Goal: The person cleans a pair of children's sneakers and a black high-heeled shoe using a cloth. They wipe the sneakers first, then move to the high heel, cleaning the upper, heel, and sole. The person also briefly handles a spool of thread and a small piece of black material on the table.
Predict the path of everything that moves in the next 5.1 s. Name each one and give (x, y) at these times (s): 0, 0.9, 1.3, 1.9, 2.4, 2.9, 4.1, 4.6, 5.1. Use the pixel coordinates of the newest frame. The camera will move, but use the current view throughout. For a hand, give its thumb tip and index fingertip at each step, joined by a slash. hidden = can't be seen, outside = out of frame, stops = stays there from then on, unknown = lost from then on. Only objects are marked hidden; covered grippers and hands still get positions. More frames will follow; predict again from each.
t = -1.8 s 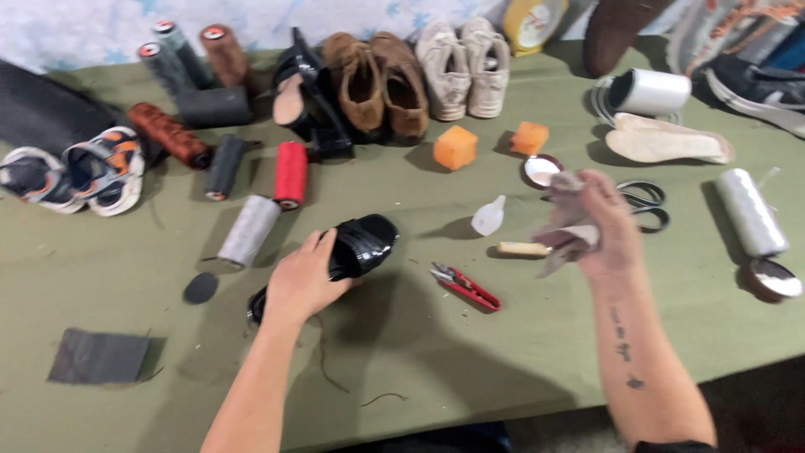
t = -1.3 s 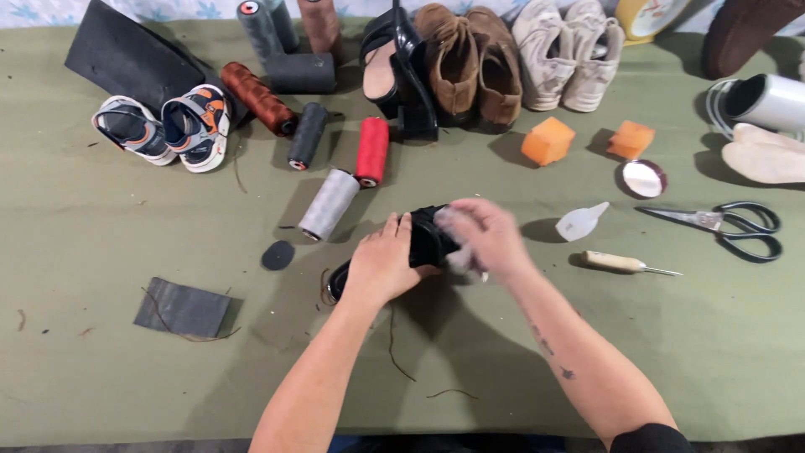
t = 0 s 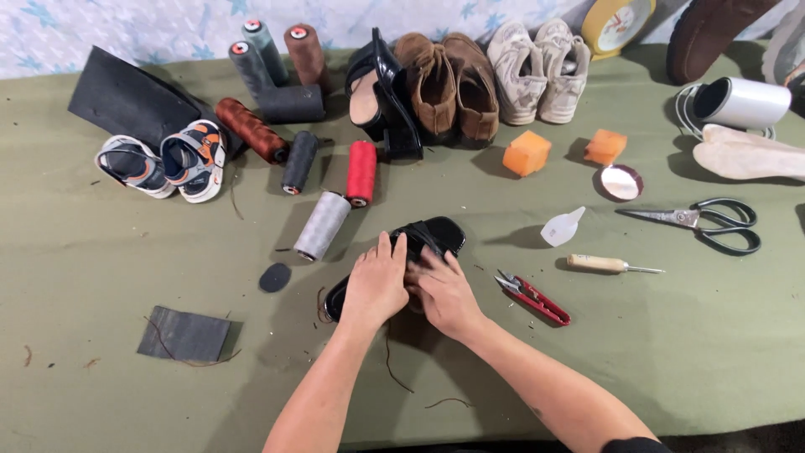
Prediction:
glossy black heeled sandal: (405, 255) (405, 259) (399, 264) (401, 259) (388, 266) stops
mauve cleaning cloth: (419, 279) (473, 226) (448, 207) (465, 246) (459, 294) (430, 308) (491, 231) (420, 220) (381, 223)
left hand: (401, 281)/(399, 236) (410, 288)/(400, 253) (412, 288)/(400, 253) (410, 286)/(399, 251) (442, 320)/(434, 301) (435, 309)/(422, 286) outside/(579, 443) unknown
right hand: (409, 285)/(406, 272) (434, 228)/(432, 204) (426, 240)/(423, 209) (462, 275)/(452, 261) (468, 309)/(474, 290) (430, 330)/(433, 311) (472, 271)/(480, 233) (410, 265)/(428, 241) (399, 256)/(402, 237)

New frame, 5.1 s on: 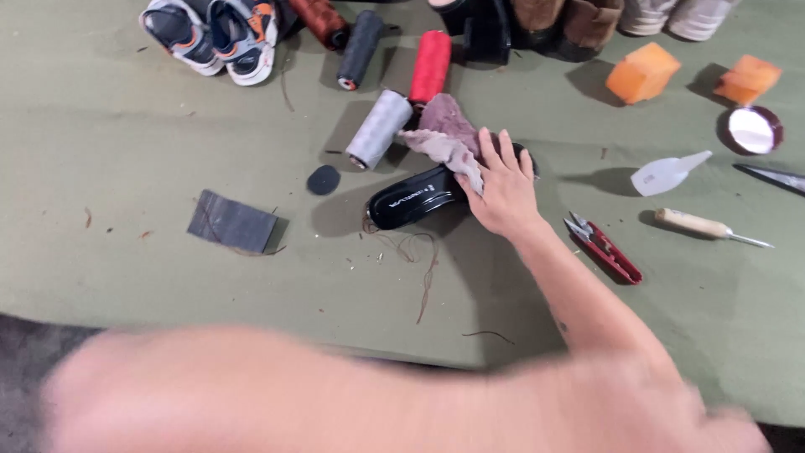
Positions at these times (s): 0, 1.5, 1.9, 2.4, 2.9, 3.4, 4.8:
glossy black heeled sandal: (440, 189) (454, 176) (440, 163) (413, 201) (429, 198) (476, 209) (463, 211)
mauve cleaning cloth: (444, 138) (414, 188) (634, 194) (467, 125) (477, 173) (512, 214) (513, 167)
left hand: (714, 370)/(753, 301) (406, 222)/(376, 168) (394, 183)/(393, 187) (405, 201)/(405, 198) (415, 215)/(411, 197) (447, 257)/(436, 224) (441, 253)/(427, 209)
right hand: (458, 179)/(464, 159) (411, 248)/(420, 213) (653, 169)/(636, 164) (430, 185)/(426, 153) (463, 125)/(477, 137) (486, 225)/(487, 209) (512, 178)/(520, 174)

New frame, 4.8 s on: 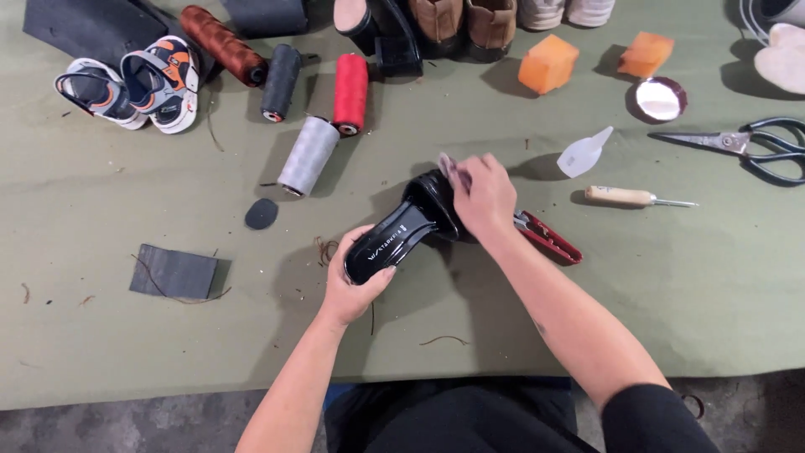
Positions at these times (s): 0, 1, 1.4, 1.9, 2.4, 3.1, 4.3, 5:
mauve cleaning cloth: (453, 172) (462, 185) (469, 153) (481, 161) (474, 216) (394, 212) (425, 225) (425, 208)
left hand: (391, 270)/(371, 228) (393, 270)/(371, 227) (393, 269)/(371, 228) (391, 268)/(371, 228) (409, 294)/(380, 234) (405, 284)/(378, 233) stops
right hand: (454, 184)/(461, 179) (471, 195)/(473, 190) (473, 170)/(478, 162) (484, 174)/(489, 170) (470, 229)/(472, 223) (408, 223)/(410, 226) (435, 239)/(439, 235) (430, 222)/(431, 219)

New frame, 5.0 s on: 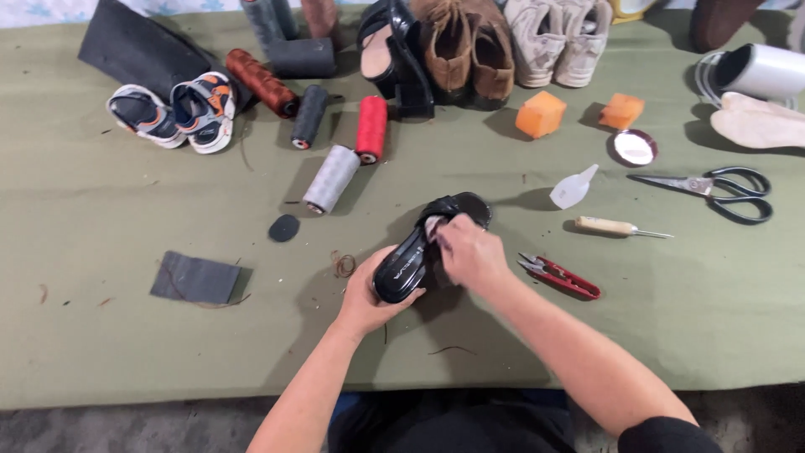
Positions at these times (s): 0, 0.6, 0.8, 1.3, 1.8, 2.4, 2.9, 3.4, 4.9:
glossy black heeled sandal: (424, 245) (424, 244) (426, 240) (427, 241) (425, 243) (429, 243) (434, 242) (435, 245) (442, 259)
mauve cleaning cloth: (435, 229) (444, 245) (421, 240) (411, 245) (406, 246) (398, 268) (404, 273) (440, 217) hidden
left hand: (425, 293)/(403, 248) (421, 295)/(400, 249) (417, 299)/(398, 250) (414, 298)/(393, 257) (413, 299)/(395, 260) (414, 301)/(394, 260) (419, 303)/(398, 268) (451, 288)/(414, 273) (467, 332)/(435, 254)
right hand: (440, 241)/(440, 239) (441, 235)/(446, 236) (428, 257)/(430, 252) (415, 255)/(418, 253) (404, 261)/(420, 261) (406, 281)/(406, 279) (416, 283)/(416, 286) (443, 214)/(444, 225) (448, 218)/(452, 227)

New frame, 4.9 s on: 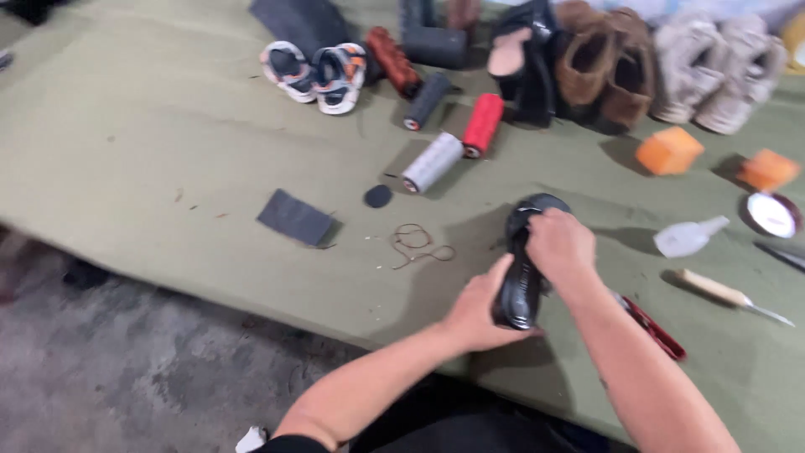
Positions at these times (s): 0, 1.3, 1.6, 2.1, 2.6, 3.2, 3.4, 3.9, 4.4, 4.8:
mauve cleaning cloth: hidden (553, 275) (551, 263) (524, 237) (537, 234) (540, 235) (540, 233) (551, 307) (550, 301) (562, 299)
left hand: (530, 339)/(517, 256) (527, 322)/(517, 255) (529, 325)/(519, 256) (528, 325)/(515, 256) (530, 328)/(514, 252) (524, 320)/(506, 253) (526, 320)/(508, 253) (536, 328)/(509, 251) (531, 327)/(505, 253) (520, 330)/(501, 252)
right hand: (535, 227)/(535, 237) (558, 245)/(548, 249) (563, 256)/(552, 258) (545, 244)/(533, 247) (536, 236)/(539, 238) (544, 236)/(542, 246) (542, 236)/(538, 240) (551, 291)/(542, 284) (539, 297)/(541, 284) (563, 309)/(571, 290)

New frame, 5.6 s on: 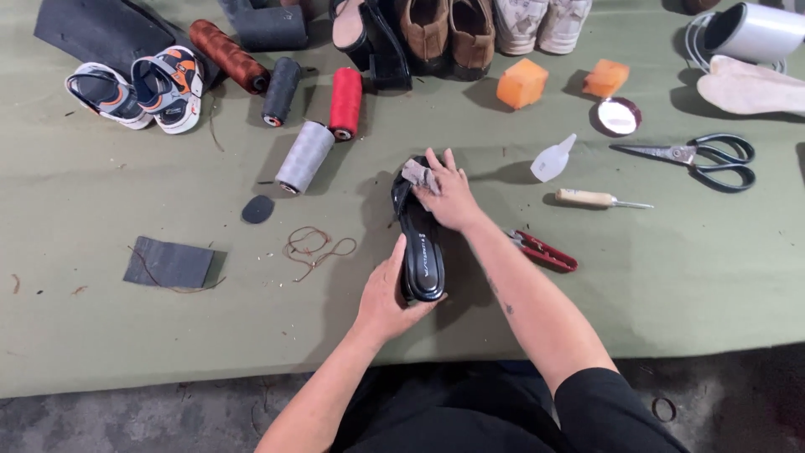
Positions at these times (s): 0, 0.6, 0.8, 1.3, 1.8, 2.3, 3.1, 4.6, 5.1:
glossy black heeled sandal: (420, 233) (419, 234) (419, 234) (418, 225) (418, 221) (410, 226) (419, 231) (420, 240) (424, 267)
mauve cleaning cloth: (420, 176) (427, 181) (411, 209) (426, 275) (414, 268) (403, 236) (404, 214) (438, 143) (440, 175)
left hand: (445, 301)/(403, 232) (441, 298)/(399, 236) (437, 303)/(406, 248) (427, 304)/(402, 259) (426, 307)/(400, 254) (416, 305)/(395, 254) (428, 301)/(398, 256) (432, 307)/(405, 265) (434, 328)/(414, 280)
right hand: (414, 189)/(413, 166) (419, 197)/(421, 173) (407, 216)/(406, 211) (427, 284)/(415, 255) (417, 279)/(413, 241) (409, 250)/(417, 213) (405, 228)/(405, 213) (414, 194)/(428, 175) (414, 217)/(447, 219)

